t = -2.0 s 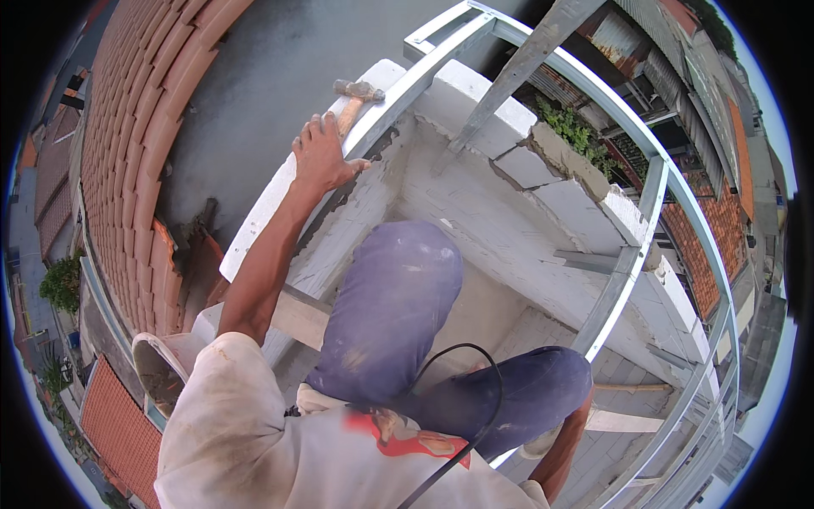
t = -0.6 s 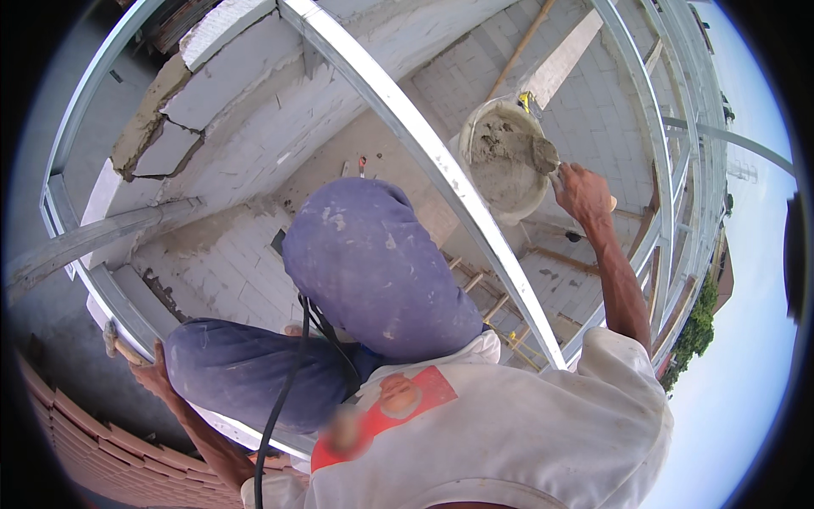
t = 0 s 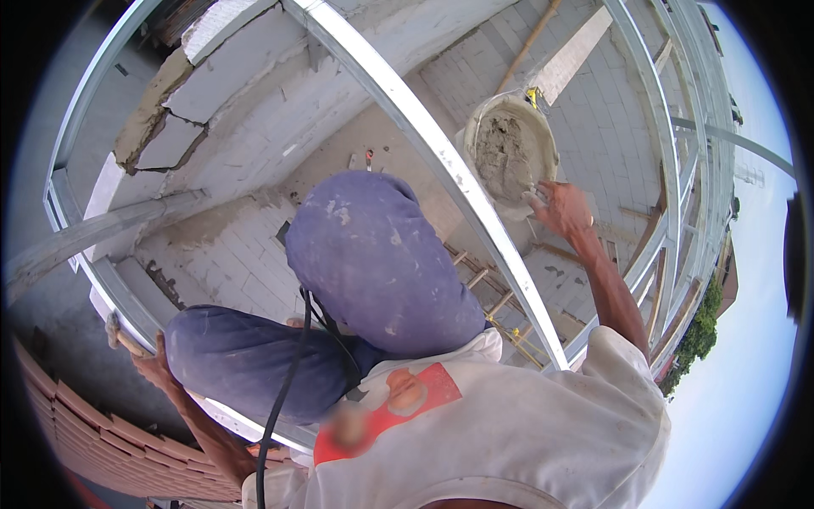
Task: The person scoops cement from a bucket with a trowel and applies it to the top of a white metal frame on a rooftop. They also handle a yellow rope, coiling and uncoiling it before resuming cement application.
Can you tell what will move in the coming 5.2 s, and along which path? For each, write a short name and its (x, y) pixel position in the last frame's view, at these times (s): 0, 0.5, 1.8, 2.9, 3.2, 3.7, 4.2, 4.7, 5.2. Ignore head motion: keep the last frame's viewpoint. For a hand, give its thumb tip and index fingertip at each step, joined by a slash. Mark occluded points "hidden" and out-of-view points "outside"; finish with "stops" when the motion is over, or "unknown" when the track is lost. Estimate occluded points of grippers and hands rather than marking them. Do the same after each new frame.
wooden-handled trowel: (524, 193) (543, 188) (104, 272) (96, 267) (98, 264) (100, 271) (102, 259) (105, 263) (96, 272)
right hand: (530, 199)/(538, 188) (545, 194)/(554, 208) (99, 272)/(107, 279) (93, 256)/(98, 270) (95, 258)/(99, 269) (93, 265)/(98, 279) (101, 252)/(105, 266) (99, 254)/(103, 266) (91, 263)/(96, 274)

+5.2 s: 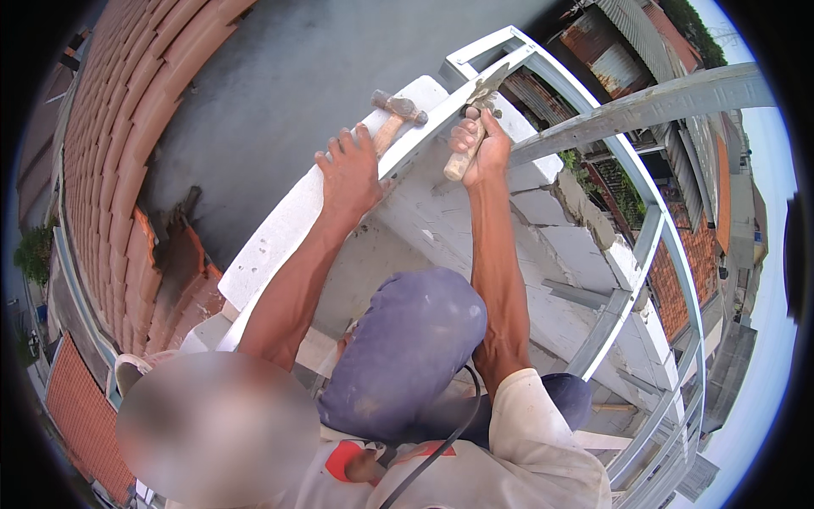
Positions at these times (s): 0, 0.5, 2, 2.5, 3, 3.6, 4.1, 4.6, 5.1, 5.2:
wooden-handled trowel: (476, 115) (492, 134) (578, 463) (539, 461) (523, 459) (519, 462) (554, 443) (542, 250) (495, 132) (506, 128)
left hand: (382, 180)/(360, 128) (382, 181)/(359, 128) (362, 163)/(342, 113) (358, 156)/(338, 106) (355, 155)/(335, 106) (355, 155)/(336, 106) (363, 167)/(345, 113) (381, 182)/(356, 126) stops
right hand: (488, 112)/(474, 114) (499, 128)/(487, 130) (573, 476)/(575, 478) (536, 474)/(539, 473) (519, 467)/(523, 467) (517, 470)/(519, 471) (545, 460)/(540, 468) (552, 279)/(555, 287) (508, 132)/(490, 144) (511, 129)/(494, 141)

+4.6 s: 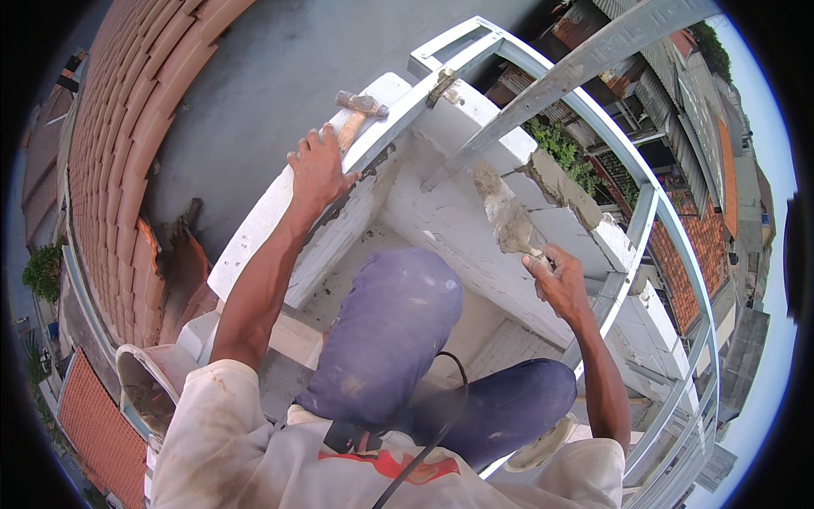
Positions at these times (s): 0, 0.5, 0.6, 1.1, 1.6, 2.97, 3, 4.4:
wooden-handled trowel: (515, 229) (456, 116) (467, 112) (453, 108) (439, 94) (448, 127) (448, 128) (445, 195)
right hand: (528, 258)/(534, 267) (468, 115)/(453, 129) (472, 111)/(457, 125) (456, 129)/(463, 136) (448, 117)/(455, 122) (425, 164)/(434, 164) (425, 160)/(434, 161) (446, 218)/(452, 212)

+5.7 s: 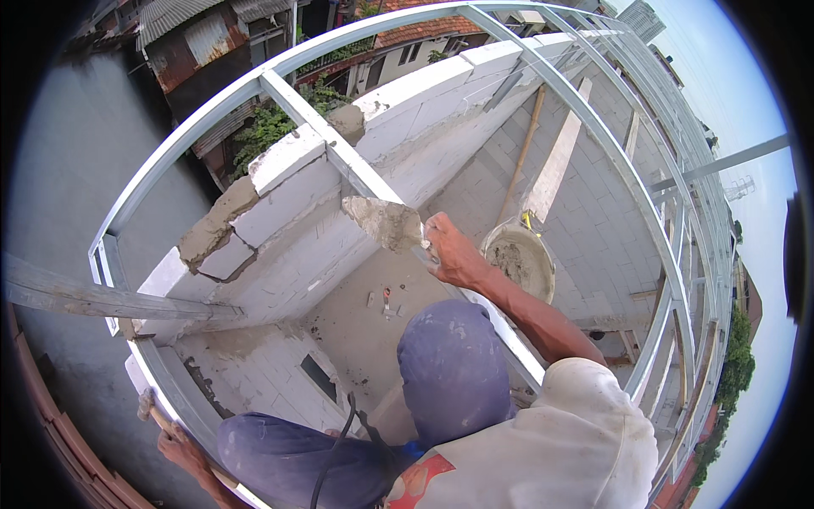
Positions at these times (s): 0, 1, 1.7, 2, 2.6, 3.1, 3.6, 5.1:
wooden-handled trowel: (396, 228) (386, 229) (482, 221) (501, 266) (585, 268) (710, 281) (674, 256) (613, 132)
pale bucket of cement: (516, 266) (516, 266) (516, 266) (516, 266) (588, 259) (684, 261) (646, 222) (591, 118)
left hand: (174, 424)/(162, 428) (348, 168)/(339, 189) (378, 250)/(341, 245) (367, 264)/(335, 257) (370, 255)/(338, 251) (366, 261)/(334, 257) (347, 281)/(315, 271) (362, 297)/(316, 293)
right hand: (430, 261)/(428, 237) (415, 270)/(420, 247) (505, 250)/(505, 242) (526, 298)/(527, 293) (616, 306)/(610, 300) (716, 306)/(715, 311) (694, 272)/(691, 282) (630, 141)/(636, 145)

